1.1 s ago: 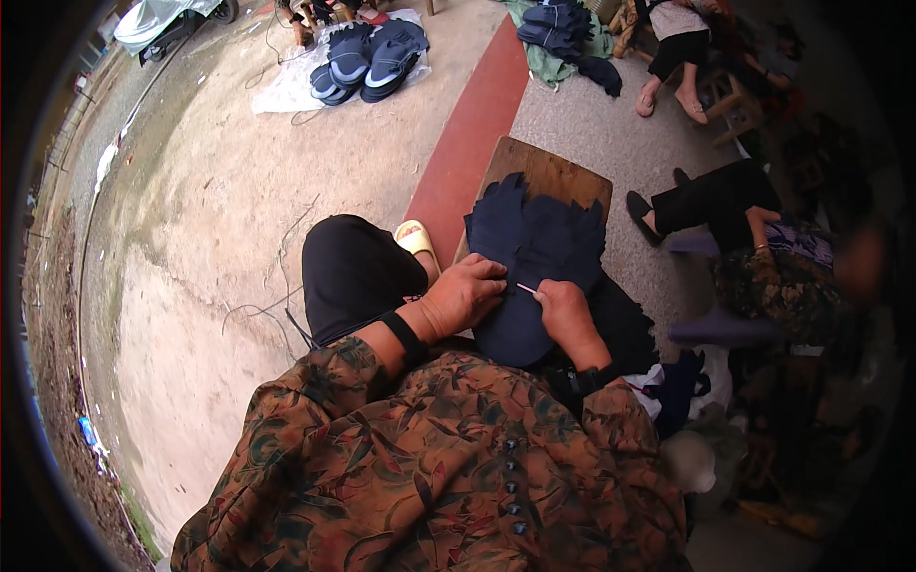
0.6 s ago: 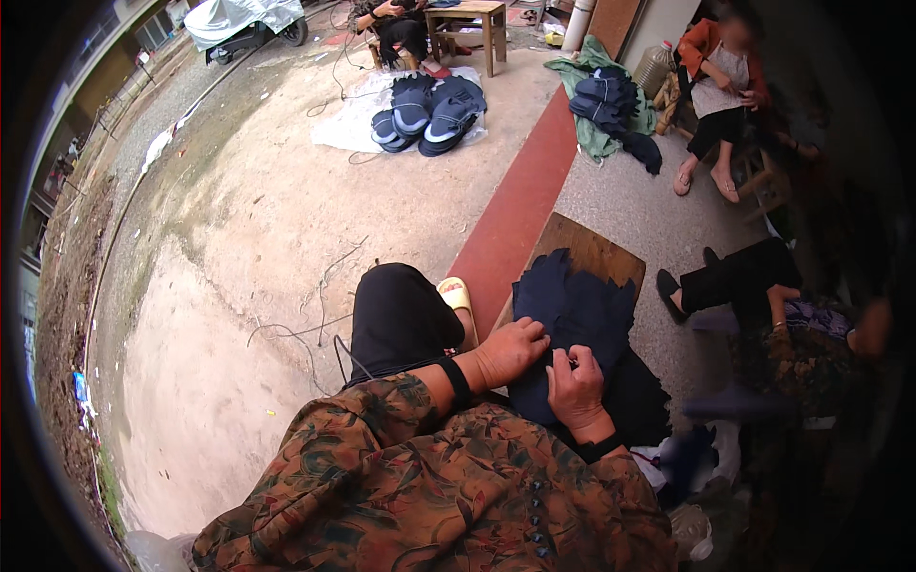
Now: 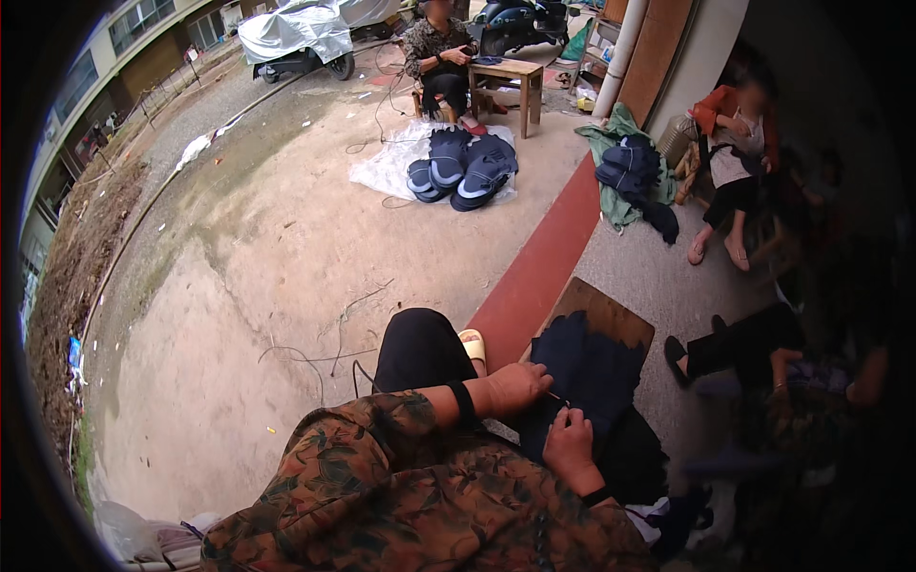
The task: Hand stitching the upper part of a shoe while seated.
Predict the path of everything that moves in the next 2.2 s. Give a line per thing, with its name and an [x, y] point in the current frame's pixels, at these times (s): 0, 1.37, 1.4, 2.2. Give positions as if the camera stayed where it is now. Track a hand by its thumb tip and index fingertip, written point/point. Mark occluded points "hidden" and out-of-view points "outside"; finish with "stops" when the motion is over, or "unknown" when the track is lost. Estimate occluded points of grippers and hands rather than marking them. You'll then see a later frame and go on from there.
metal needle: [558, 399] [487, 302] [480, 296] [450, 294]
left hand: [534, 394]/[538, 387] [489, 308]/[490, 315] [478, 300]/[479, 308] [449, 295]/[451, 298]
right hand: [551, 430]/[563, 409] [551, 432]/[562, 407] [550, 432]/[562, 407] [562, 428]/[597, 401]

